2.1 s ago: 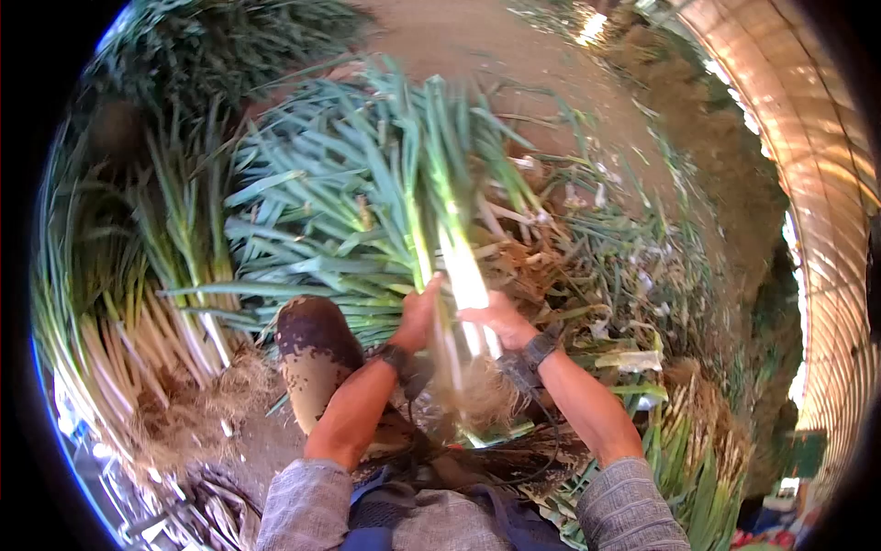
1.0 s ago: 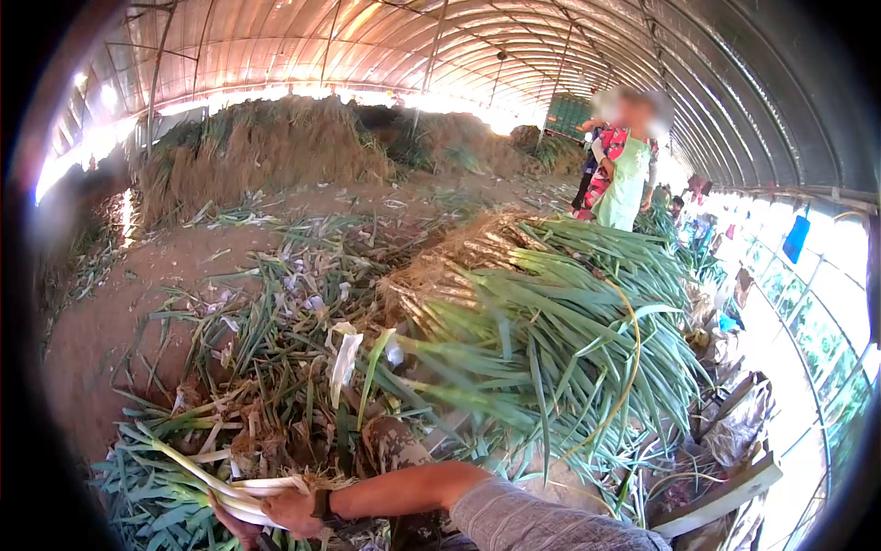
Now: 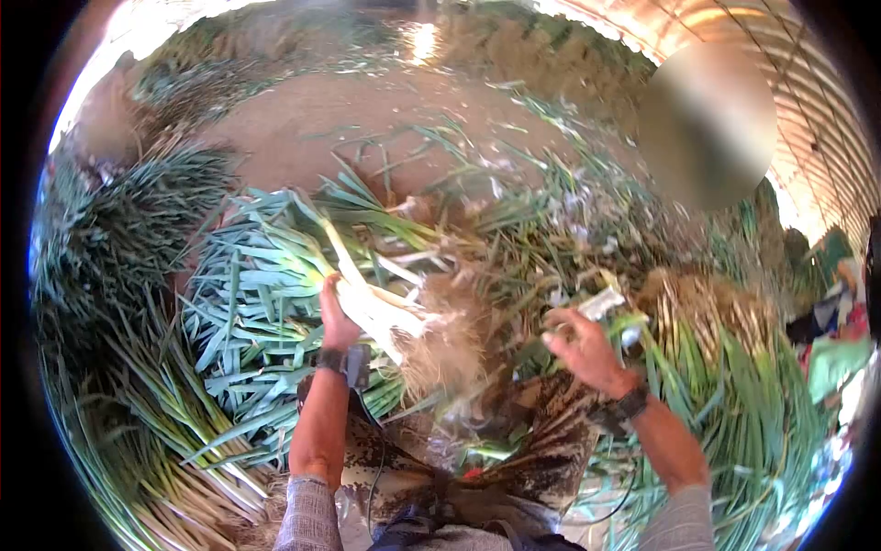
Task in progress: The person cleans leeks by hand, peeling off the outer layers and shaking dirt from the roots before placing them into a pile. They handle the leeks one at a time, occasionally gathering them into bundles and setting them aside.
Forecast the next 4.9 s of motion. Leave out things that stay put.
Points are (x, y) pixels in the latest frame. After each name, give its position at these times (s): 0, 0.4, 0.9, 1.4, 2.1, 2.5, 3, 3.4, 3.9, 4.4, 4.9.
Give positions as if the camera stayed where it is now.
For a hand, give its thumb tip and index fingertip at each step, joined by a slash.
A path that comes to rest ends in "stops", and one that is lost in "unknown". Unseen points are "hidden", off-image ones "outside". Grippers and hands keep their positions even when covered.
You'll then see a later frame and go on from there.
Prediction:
bunch of leeks: (344, 287) (350, 303) (355, 301) (356, 296) (341, 282) (369, 307) (362, 349) (390, 361) (143, 404) (195, 477) (192, 450)
left hand: (335, 271)/(351, 266) (343, 278)/(356, 277) (339, 279)/(351, 276) (349, 283)/(359, 277) (352, 278)/(353, 269) (368, 293)/(395, 300) (376, 380)/(392, 385) (431, 400)/(390, 377) (183, 442)/(164, 429) (224, 485)/(214, 492) (217, 472)/(199, 481)
right hand: (548, 336)/(548, 315) (418, 380)/(433, 372) (523, 348)/(527, 305) (447, 343)/(443, 320) (474, 436)/(486, 434) (496, 342)/(505, 339) (392, 347)/(388, 350) (381, 351)/(373, 347) (198, 423)/(174, 360) (427, 362)/(427, 351) (435, 320)/(435, 309)

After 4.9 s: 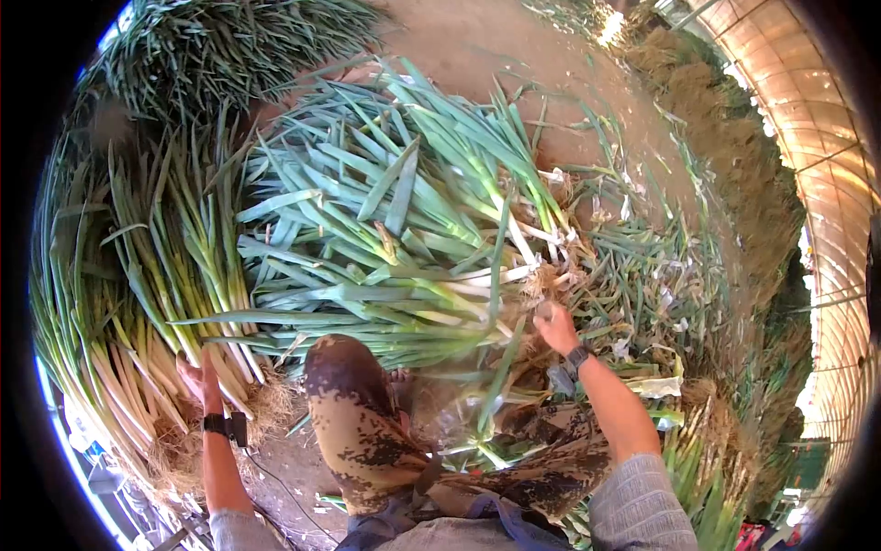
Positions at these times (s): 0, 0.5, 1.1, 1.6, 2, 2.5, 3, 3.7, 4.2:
thick leek: (447, 328) (457, 304) (466, 341) (777, 300) (612, 310) (563, 261) (414, 206) (431, 221) (456, 209)
left hand: (205, 347)/(178, 346) (441, 206)/(451, 206) (466, 223)/(471, 228) (580, 289)/(579, 295) (611, 321)/(602, 314) (570, 245)/(561, 257) (458, 191)/(450, 206) (505, 223)/(497, 230) (502, 233)/(499, 244)
right hand: (535, 317)/(538, 305) (515, 300)/(511, 290) (513, 331)/(508, 318) (738, 344)/(741, 346) (576, 377)/(568, 368) (552, 410)/(538, 402) (683, 362)/(691, 347) (514, 246)/(508, 235) (498, 252)/(501, 248)

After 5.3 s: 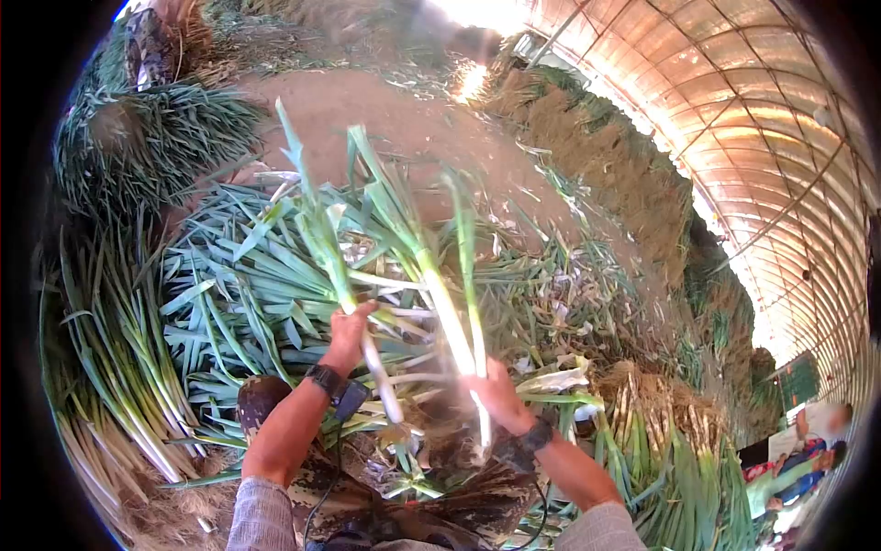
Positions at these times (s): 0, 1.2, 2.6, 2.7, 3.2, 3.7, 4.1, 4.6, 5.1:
thick leek: (344, 296) (325, 298) (105, 419) (111, 428) hidden hidden hidden hidden hidden
pair of leeks: (443, 289) (333, 301) (106, 417) (111, 426) hidden hidden hidden hidden hidden
bunch of leeks: hidden hidden hidden hidden (329, 397) (329, 404) (372, 385) (618, 304) (582, 403)
left hand: (373, 298)/(373, 307) (333, 275)/(337, 284) (130, 439)/(121, 443) (134, 444)/(128, 449) (139, 445)/(116, 447) (259, 287)/(267, 281) (357, 307)/(361, 310) (470, 369)/(465, 373) (564, 378)/(560, 362)
right hand: (461, 372)/(459, 364) (493, 448)/(479, 444) (412, 394)/(412, 377) (438, 407)/(437, 392) (425, 393)/(428, 383) (380, 418)/(379, 409) (406, 396)/(405, 392) (626, 329)/(628, 314) (583, 419)/(595, 404)

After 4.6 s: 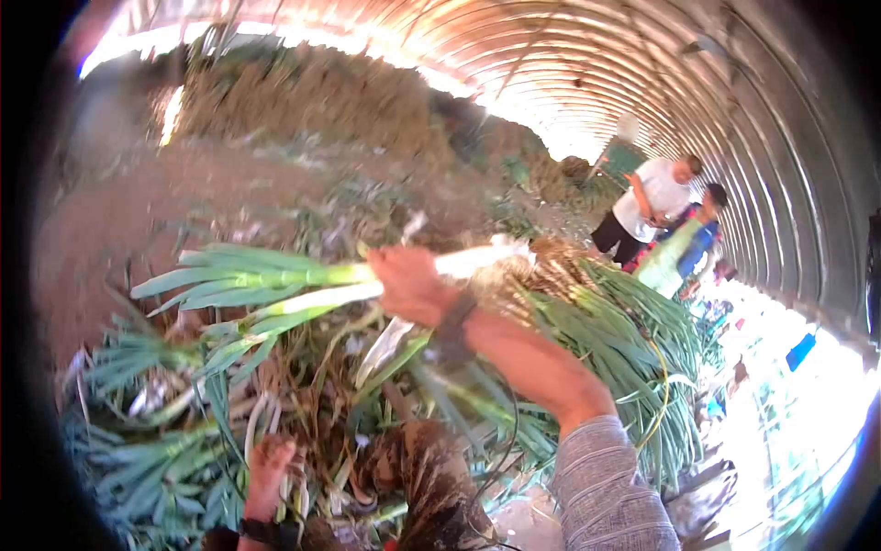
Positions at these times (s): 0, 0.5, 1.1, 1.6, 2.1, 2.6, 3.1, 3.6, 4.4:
bunch of leeks: (344, 282) (401, 391) (253, 382) (190, 401) (149, 420) (173, 427) (189, 417) (181, 424) (171, 409)
left hand: (287, 440)/(290, 442) (365, 381)/(355, 358) (211, 366)/(231, 352) (179, 382)/(193, 379) (129, 395)/(129, 397) (149, 385)/(150, 386) (175, 403)/(165, 388) (173, 403)/(150, 379) (168, 387)/(170, 390)
right hand: (387, 281)/(378, 264) (424, 386)/(422, 366) (290, 405)/(298, 390) (247, 437)/(241, 408) (376, 357)/(377, 332) (256, 473)/(251, 458) (383, 440)/(368, 416) (289, 476)/(290, 451) (371, 544)/(379, 533)

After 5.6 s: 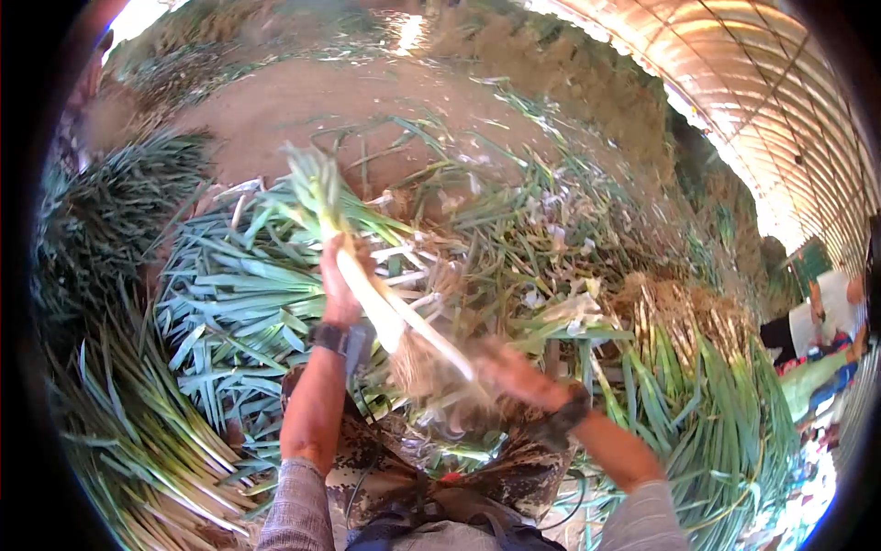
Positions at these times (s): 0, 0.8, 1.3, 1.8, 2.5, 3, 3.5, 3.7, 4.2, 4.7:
bunch of leeks: (347, 262) (358, 333) (382, 339) (384, 336) (375, 345) (395, 344) (395, 354) (391, 356) (379, 374) (186, 410)
single leek: hidden hidden hidden hidden hidden hidden hidden hidden (419, 337) (482, 317)
left hand: (338, 230)/(355, 240) (405, 372)/(406, 370) (426, 406)/(405, 389) (436, 415)/(424, 405) (431, 430)/(417, 419) (441, 431)/(425, 422) (443, 429)/(426, 421) (438, 428)/(423, 421) (394, 413)/(415, 408) (234, 484)/(217, 446)
right hand: (481, 357)/(478, 345) (419, 392)/(413, 388) (399, 363)/(388, 372) (407, 373)/(395, 379) (357, 302)/(365, 296) (446, 221)/(444, 226) (415, 340)/(420, 343) (395, 350)/(394, 355) (418, 325)/(415, 329) (483, 273)/(473, 280)

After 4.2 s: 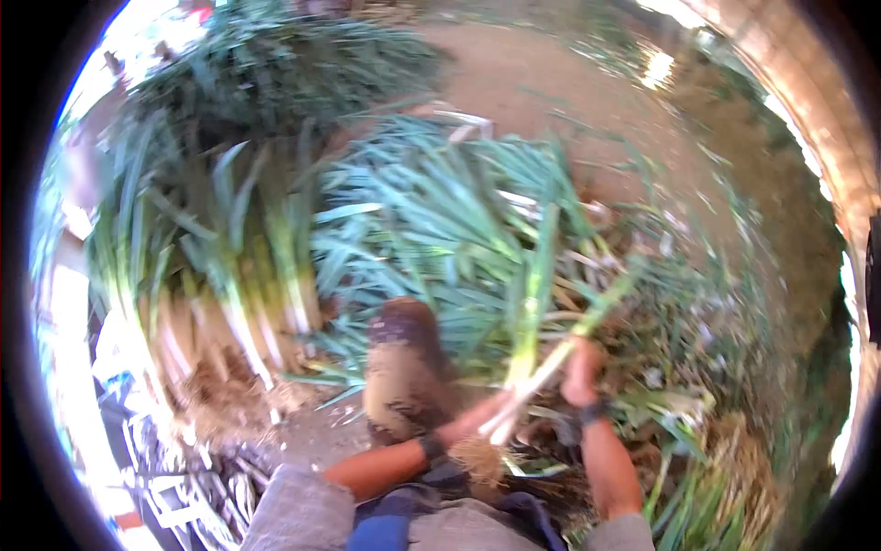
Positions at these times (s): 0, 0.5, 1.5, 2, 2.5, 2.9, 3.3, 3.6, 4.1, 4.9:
bunch of leeks: (523, 351) (351, 262) (225, 299) hidden hidden hidden hidden hidden hidden hidden
single leek: (571, 344) (636, 364) (591, 280) (603, 247) (651, 298) (664, 313) (657, 308) (661, 318) (651, 321) (653, 312)
left hand: (512, 391)/(528, 399) (350, 357)/(349, 311) (249, 347)/(241, 345) (573, 302)/(578, 296) (636, 296)/(632, 330) (642, 318)/(632, 343) (641, 311)/(632, 344) (649, 327)/(633, 356) (640, 337)/(633, 336) (640, 332)/(630, 341)
right hand: (578, 333)/(572, 335) (662, 328)/(651, 328) (568, 309)/(570, 299) (586, 289)/(585, 279) (669, 316)/(668, 302) (665, 330)/(664, 314) (659, 326)/(656, 318) (694, 326)/(686, 322) (664, 324)/(659, 312) (663, 325)/(657, 315)

